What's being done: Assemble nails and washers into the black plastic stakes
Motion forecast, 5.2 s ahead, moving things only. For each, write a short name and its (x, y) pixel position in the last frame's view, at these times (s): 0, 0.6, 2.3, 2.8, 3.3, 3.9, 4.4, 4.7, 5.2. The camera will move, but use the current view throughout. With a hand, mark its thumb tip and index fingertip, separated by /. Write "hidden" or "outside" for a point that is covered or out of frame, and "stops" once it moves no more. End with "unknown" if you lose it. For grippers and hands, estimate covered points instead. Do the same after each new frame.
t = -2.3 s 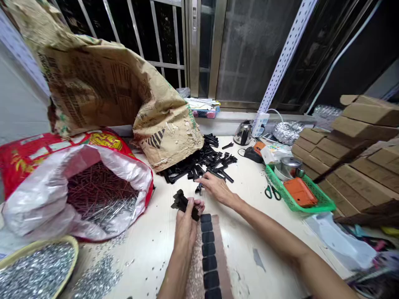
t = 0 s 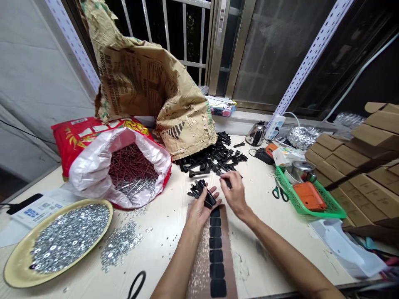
bunch of black plastic stakes: (202, 193) (174, 201) (144, 218) (143, 220) (136, 220) (135, 231) (127, 229) (120, 233) (125, 225)
silver nail: hidden hidden hidden hidden (145, 181) (145, 202) hidden hidden hidden
left hand: (209, 187)/(209, 184) (187, 198)/(184, 196) (157, 218)/(154, 213) (157, 217)/(153, 212) (150, 215)/(145, 209) (151, 225)/(147, 214) (143, 230)/(135, 218) (138, 226)/(132, 218) (134, 227)/(130, 216)
right hand: (224, 182)/(220, 179) (198, 177)/(196, 179) (147, 198)/(141, 196) unknown

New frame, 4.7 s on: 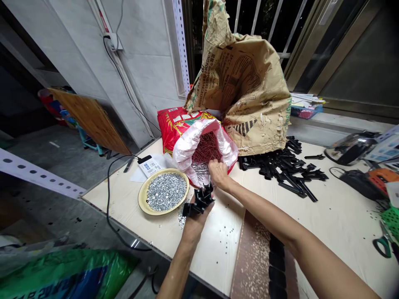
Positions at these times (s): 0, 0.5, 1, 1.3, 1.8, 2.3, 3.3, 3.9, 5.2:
left hand: (213, 202)/(207, 193) (208, 201)/(205, 190) (212, 205)/(204, 191) (211, 204)/(207, 196) (211, 203)/(207, 196) (217, 206)/(213, 195) (215, 201)/(212, 196) (215, 202)/(212, 197) (220, 210)/(216, 201)
right hand: (214, 166)/(211, 166) (227, 171)/(225, 178) (210, 166)/(207, 166) (204, 165)/(202, 167) (206, 158)/(201, 156) (216, 195)/(205, 190) (209, 164)/(209, 165) (208, 162)/(208, 163) (212, 169)/(209, 169)

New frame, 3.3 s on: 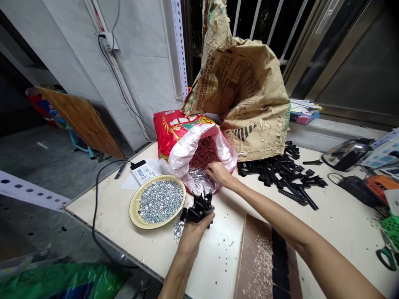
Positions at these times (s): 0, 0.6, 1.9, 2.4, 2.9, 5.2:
bunch of black plastic stakes: (198, 208) (198, 208) (202, 215) (203, 214) (201, 213) (266, 199)
left hand: (215, 214)/(212, 207) (215, 215)/(211, 208) (221, 223)/(216, 213) (222, 223)/(217, 214) (218, 222)/(214, 213) (273, 211)/(259, 194)
right hand: (208, 170)/(207, 172) (207, 169)/(206, 170) (212, 177)/(209, 177) (202, 177)/(200, 174) (205, 171)/(202, 167) (273, 204)/(258, 189)

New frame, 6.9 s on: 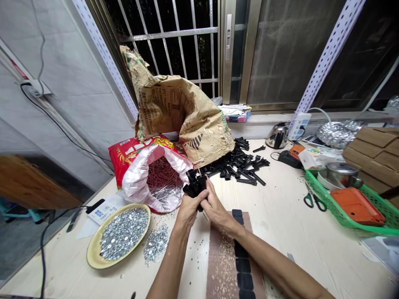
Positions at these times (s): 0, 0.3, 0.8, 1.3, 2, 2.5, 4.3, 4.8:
bunch of black plastic stakes: (196, 184) (193, 185) (196, 188) (197, 192) (193, 186) (203, 183) (228, 184) (225, 190)
left hand: (207, 191)/(203, 182) (207, 191)/(202, 182) (209, 195)/(203, 187) (208, 199)/(202, 188) (207, 192)/(201, 184) (209, 187)/(207, 180) (223, 190)/(225, 178) (249, 210)/(260, 193)
right hand: (202, 198)/(204, 174) (197, 205)/(201, 176) (211, 171)/(208, 171) (212, 187)/(203, 186) (201, 194)/(197, 176) (210, 185)/(212, 170) unknown

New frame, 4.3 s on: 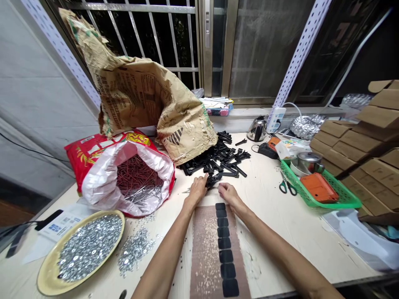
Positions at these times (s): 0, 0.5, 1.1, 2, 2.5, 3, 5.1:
black plastic stake with nail: hidden (233, 220) (200, 208) (211, 232) (219, 229) (224, 229) hidden
left hand: (206, 187)/(208, 174) (229, 206)/(239, 188) (160, 241)/(165, 236) (177, 230)/(179, 229) (184, 225)/(185, 224) (189, 224)/(190, 224) (207, 224)/(205, 216)

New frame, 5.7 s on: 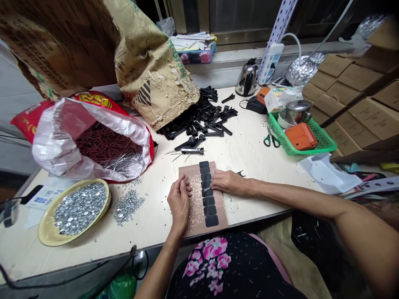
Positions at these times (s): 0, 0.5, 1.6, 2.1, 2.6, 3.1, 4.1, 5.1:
black plastic stake with nail: (231, 177) (240, 169) (243, 171) stops
black plastic stake with nail: (192, 151) (192, 151) (186, 157) (185, 182) (193, 177) (197, 181) (205, 180) (232, 175)
left hand: (185, 181)/(186, 175) (182, 183)/(184, 176) (144, 200)/(147, 200) (138, 193)/(144, 190) (147, 190)/(151, 187) (156, 187)/(160, 186) (166, 183)/(170, 184) (183, 181)/(182, 174)
right hand: (213, 187)/(213, 188) (222, 170)/(222, 170) (174, 160)/(168, 157) (155, 189)/(155, 187) (163, 187)/(164, 187) (167, 185)/(169, 185) (175, 184)/(179, 184) (212, 181)/(213, 184)

